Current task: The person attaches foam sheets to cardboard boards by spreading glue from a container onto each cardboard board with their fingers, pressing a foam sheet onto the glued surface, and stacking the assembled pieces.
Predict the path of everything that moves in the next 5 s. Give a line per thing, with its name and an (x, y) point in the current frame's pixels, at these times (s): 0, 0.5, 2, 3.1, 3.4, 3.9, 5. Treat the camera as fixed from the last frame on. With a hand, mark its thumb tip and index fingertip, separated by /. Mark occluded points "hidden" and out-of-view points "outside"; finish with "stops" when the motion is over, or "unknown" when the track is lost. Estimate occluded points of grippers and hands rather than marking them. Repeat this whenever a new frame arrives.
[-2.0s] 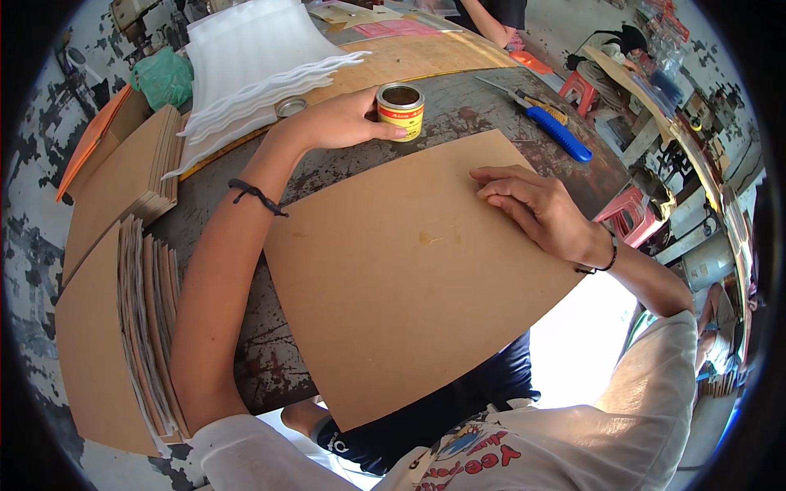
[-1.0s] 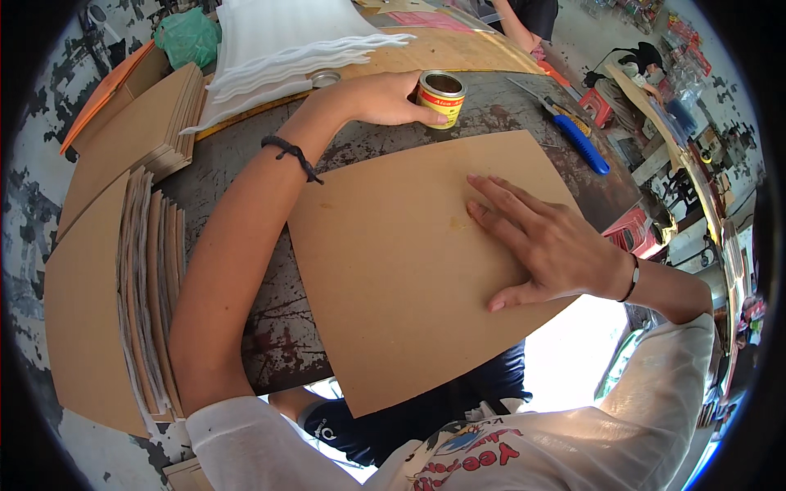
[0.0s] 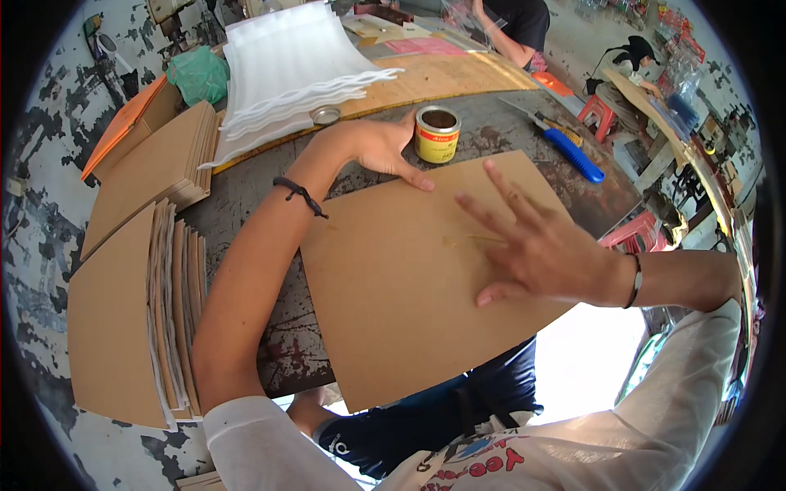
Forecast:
right hand: (482, 305)/(509, 244) (562, 249)/(560, 240) (533, 229)/(529, 210) (549, 233)/(542, 178) (526, 164)/(521, 136) (460, 103)/(449, 104) (433, 118)/(424, 106)

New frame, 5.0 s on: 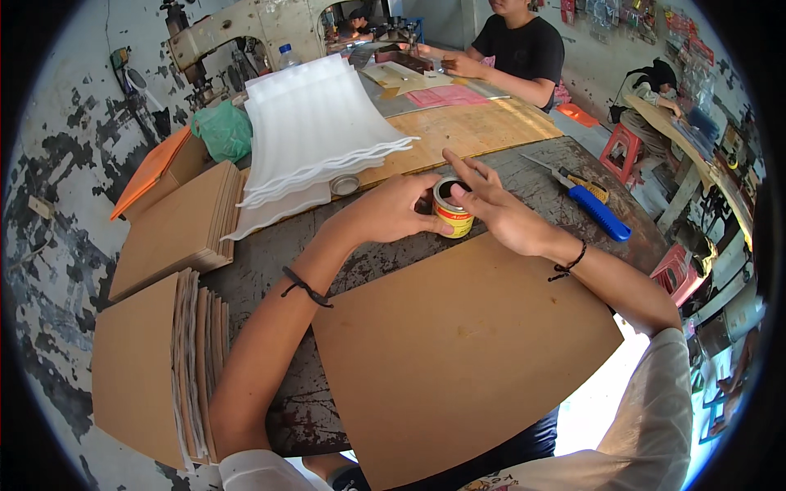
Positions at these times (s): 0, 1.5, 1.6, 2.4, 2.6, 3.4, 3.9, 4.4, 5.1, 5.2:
small yellow glue can: (453, 209) (459, 209) (455, 209) (455, 210) (453, 210) (449, 208) (450, 208) (439, 190) (440, 178) (440, 178)
left hand: (447, 233)/(446, 197) (453, 233)/(452, 200) (455, 232)/(448, 202) (447, 233)/(449, 195) (450, 233)/(445, 198) (445, 235)/(446, 191) (448, 235)/(450, 189) (444, 212)/(421, 166) (529, 333)/(528, 268) (527, 361)/(536, 280)
right hand: (450, 191)/(445, 173) (451, 209)/(445, 209) (450, 210)/(445, 209) (448, 207)/(443, 215) (452, 201)/(444, 207) (536, 102)/(502, 107) (660, 65)/(625, 37) (621, 78)/(587, 73) (618, 323)/(597, 318) (621, 336)/(598, 328)

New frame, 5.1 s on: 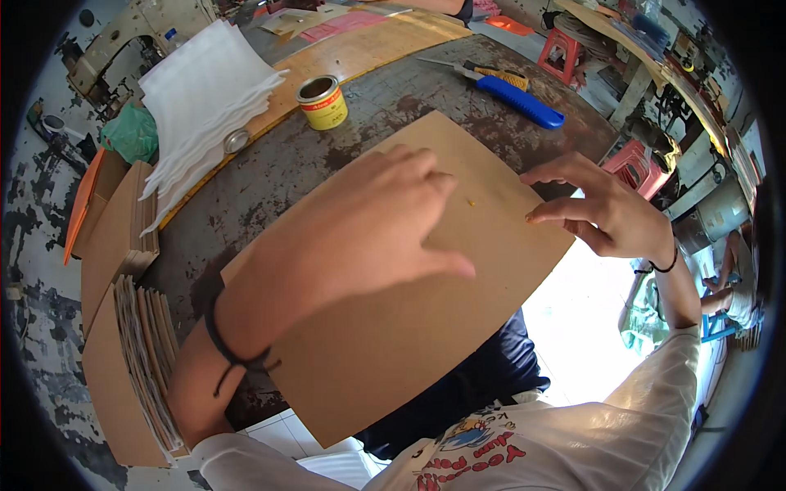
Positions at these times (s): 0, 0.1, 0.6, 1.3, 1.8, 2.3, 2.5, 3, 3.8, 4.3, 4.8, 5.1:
left hand: (450, 248)/(434, 174) (457, 281)/(447, 186) (441, 290)/(428, 182) (453, 287)/(432, 188) (457, 281)/(430, 195) (457, 285)/(430, 199) (455, 285)/(429, 199) (461, 287)/(432, 201) (461, 291)/(429, 216) (460, 286)/(432, 207) (462, 292)/(437, 203) (461, 292)/(434, 197)
right hand: (568, 222)/(538, 219) (576, 238)/(541, 231) (570, 256)/(553, 238) (556, 210)/(547, 202) (548, 223)/(517, 190) (525, 186)/(483, 154) (510, 172)/(461, 141) (473, 152)/(444, 124) (488, 186)/(485, 177) (516, 172)/(519, 170) (462, 134)/(450, 136) (445, 144)/(442, 142)

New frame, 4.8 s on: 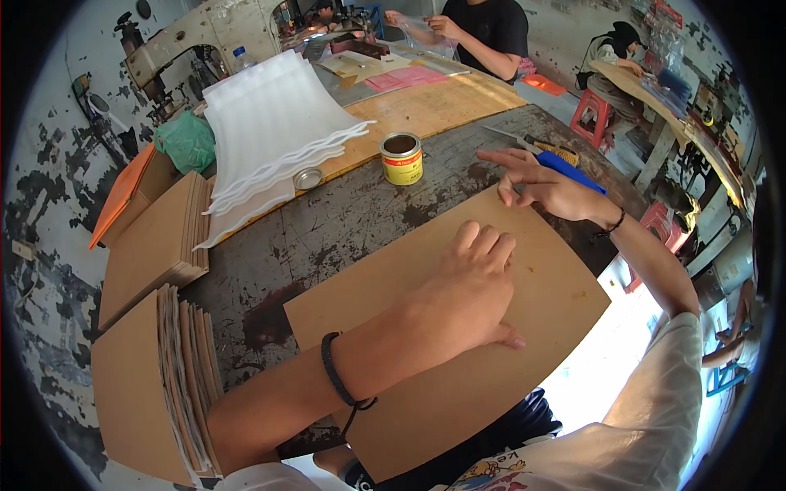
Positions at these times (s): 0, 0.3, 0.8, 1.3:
right hand: (521, 204)/(511, 205) (505, 211)/(500, 209) (513, 204)/(515, 187) (517, 208)/(533, 202)

